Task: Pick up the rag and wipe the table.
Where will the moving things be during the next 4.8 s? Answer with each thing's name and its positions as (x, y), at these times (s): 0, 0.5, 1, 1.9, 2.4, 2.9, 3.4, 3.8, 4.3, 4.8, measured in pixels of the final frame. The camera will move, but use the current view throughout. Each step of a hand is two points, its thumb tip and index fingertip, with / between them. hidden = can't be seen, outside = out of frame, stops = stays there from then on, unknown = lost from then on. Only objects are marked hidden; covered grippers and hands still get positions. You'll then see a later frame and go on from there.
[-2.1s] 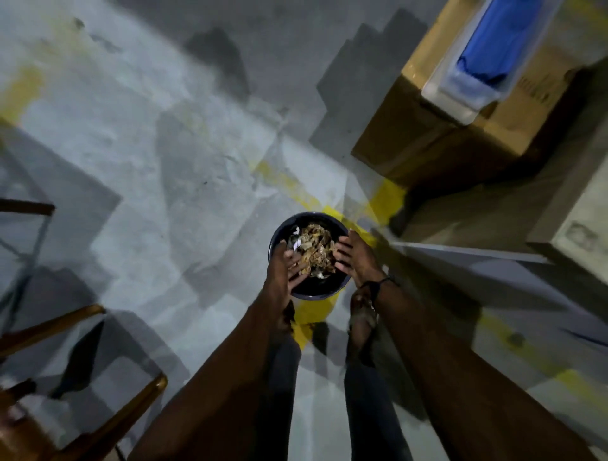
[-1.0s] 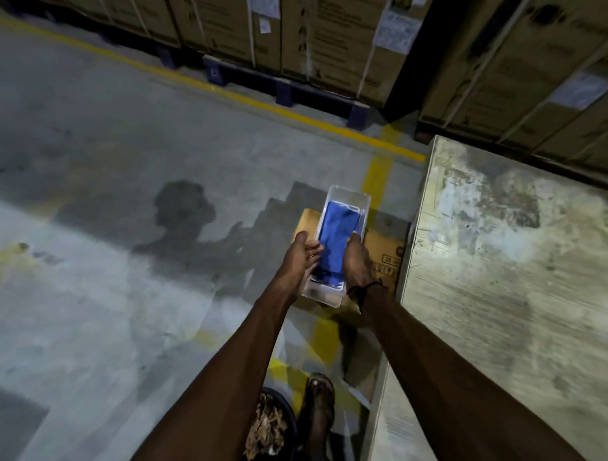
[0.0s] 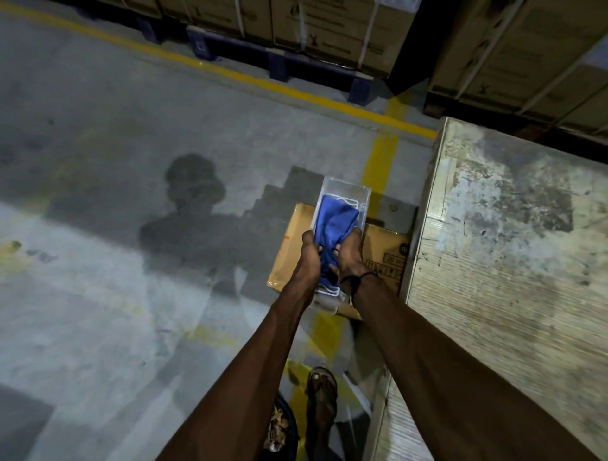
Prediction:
blue cloth rag: (333, 238) (333, 234) (332, 234) (342, 228) (461, 442) hidden hidden hidden hidden hidden
left hand: (313, 236)/(337, 248) (310, 238)/(337, 248) (308, 234)/(335, 252) (294, 207)/(337, 230) unknown
right hand: (353, 229)/(327, 240) (355, 226)/(331, 242) (357, 227)/(330, 241) (350, 195)/(340, 213) unknown

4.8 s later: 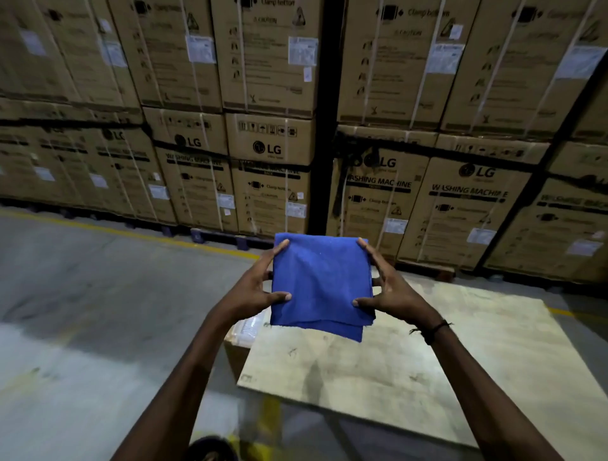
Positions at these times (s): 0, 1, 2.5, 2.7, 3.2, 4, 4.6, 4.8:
blue cloth rag: (322, 283) (305, 354) (309, 354) (313, 336) (321, 289) (318, 300) (317, 309) (310, 352)
left hand: (293, 295)/(289, 244) (276, 368)/(283, 335) (281, 335)/(275, 318) (286, 319)/(280, 305) (299, 274)/(292, 265) (298, 274)/(292, 263) (289, 306)/(285, 293) (288, 314)/(284, 299)
right hand: (351, 302)/(357, 242) (324, 375)/(329, 334) (291, 342)/(303, 328) (295, 326)/(306, 313) (304, 280)/(313, 271) (301, 293)/(309, 282) (299, 302)/(308, 292) (291, 345)/(300, 329)

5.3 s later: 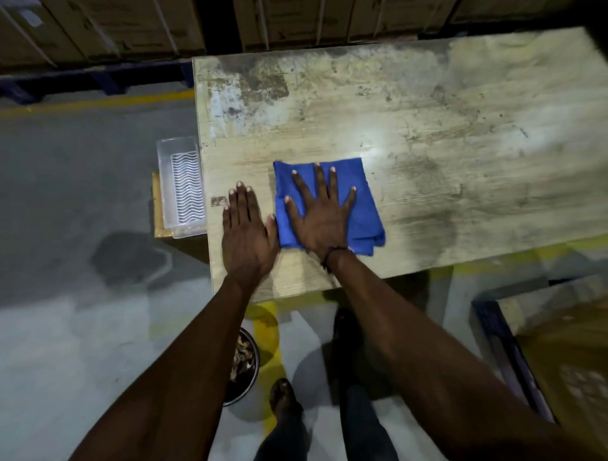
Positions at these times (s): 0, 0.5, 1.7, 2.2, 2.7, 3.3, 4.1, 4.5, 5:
blue cloth rag: (326, 205) (364, 194) (312, 78) (358, 70) (382, 69) (377, 70) (350, 127) (391, 96) (398, 174)
left hand: (268, 216)/(244, 191) (281, 214)/(252, 188) (275, 90)/(245, 70) (277, 86)/(246, 66) (278, 86)/(247, 66) (279, 86)/(246, 68) (279, 87)/(247, 68) (279, 86)/(248, 69) (296, 153)/(278, 130)
right hand: (291, 201)/(300, 174) (327, 187)/(339, 164) (281, 74)/(285, 55) (327, 60)/(336, 44) (351, 59)/(359, 44) (345, 62)/(352, 47) (318, 125)/(321, 100) (360, 91)/(365, 74) (364, 176)/(366, 150)

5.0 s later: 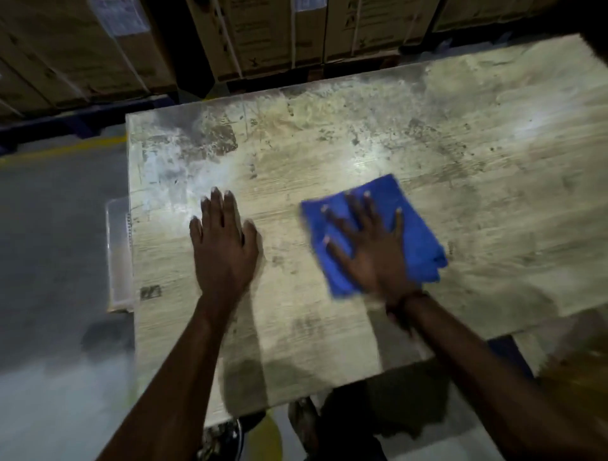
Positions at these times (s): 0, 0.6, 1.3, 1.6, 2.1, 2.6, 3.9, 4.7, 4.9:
blue cloth rag: (371, 237) (400, 286) (439, 266) (368, 269) (461, 245) (510, 224) (417, 184) (420, 132) (425, 103)
left hand: (244, 222)/(222, 195) (264, 251)/(241, 222) (272, 259)/(246, 233) (315, 298)/(290, 263) (384, 270)/(352, 240) (369, 248)/(334, 220) (335, 160)/(309, 137) (326, 121)/(301, 102) (327, 120)/(301, 101)
right hand: (329, 241)/(331, 208) (355, 287)/(358, 250) (391, 264)/(398, 231) (330, 276)/(333, 241) (418, 240)/(425, 209) (465, 214)/(472, 188) (381, 185)/(383, 155) (388, 141)/(381, 116) (391, 93)/(400, 73)

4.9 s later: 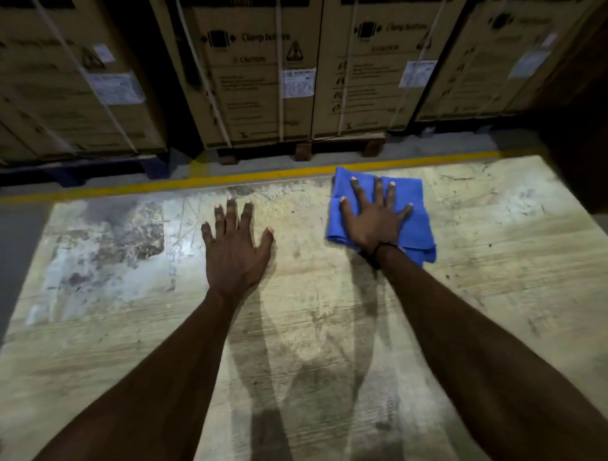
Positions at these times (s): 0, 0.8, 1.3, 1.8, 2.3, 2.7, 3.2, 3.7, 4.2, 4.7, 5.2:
blue cloth rag: (380, 214) (312, 238) (337, 249) (361, 234) (385, 233) (393, 301) (372, 412) outside (474, 412) (562, 387) (548, 302)
left hand: (267, 229)/(245, 203) (265, 230)/(246, 204) (266, 228)/(247, 201) (267, 229)/(247, 202) (266, 229)/(247, 203) (266, 247)/(249, 221) (286, 340)/(266, 301) (289, 370)/(267, 326) outside/(340, 429) (389, 353)/(359, 314) (388, 319)/(361, 285)
right hand: (343, 201)/(356, 181) (275, 240)/(273, 214) (297, 252)/(301, 219) (320, 231)/(330, 204) (343, 226)/(353, 202) (348, 303)/(353, 266) (317, 424)/(317, 372) outside/(332, 422) (418, 402)/(428, 355) (504, 369)/(515, 329) (503, 290)/(509, 261)

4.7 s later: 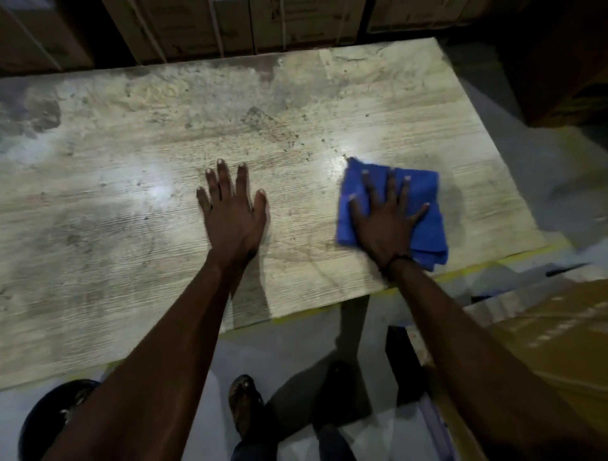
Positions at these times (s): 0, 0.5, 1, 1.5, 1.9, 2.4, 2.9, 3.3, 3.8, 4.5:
blue cloth rag: (393, 211) (404, 157) (384, 132) (357, 102) (291, 93) (285, 84) (292, 102) (349, 88) (347, 91) (337, 168)
left hand: (258, 192)/(238, 168) (262, 170)/(242, 146) (263, 167)/(242, 142) (250, 114)/(233, 92) (249, 115)/(232, 92) (248, 114)/(231, 90) (249, 116)/(231, 92) (250, 111)/(232, 88) (251, 112)/(233, 91) (254, 130)/(236, 109)
right hand: (351, 201)/(368, 175) (367, 149)/(379, 127) (349, 122)/(361, 102) (323, 101)/(328, 79) (258, 103)/(255, 79) (253, 93)/(251, 69) (260, 107)/(260, 84) (314, 82)/(324, 63) (311, 86)/(320, 66) (301, 170)/(306, 141)

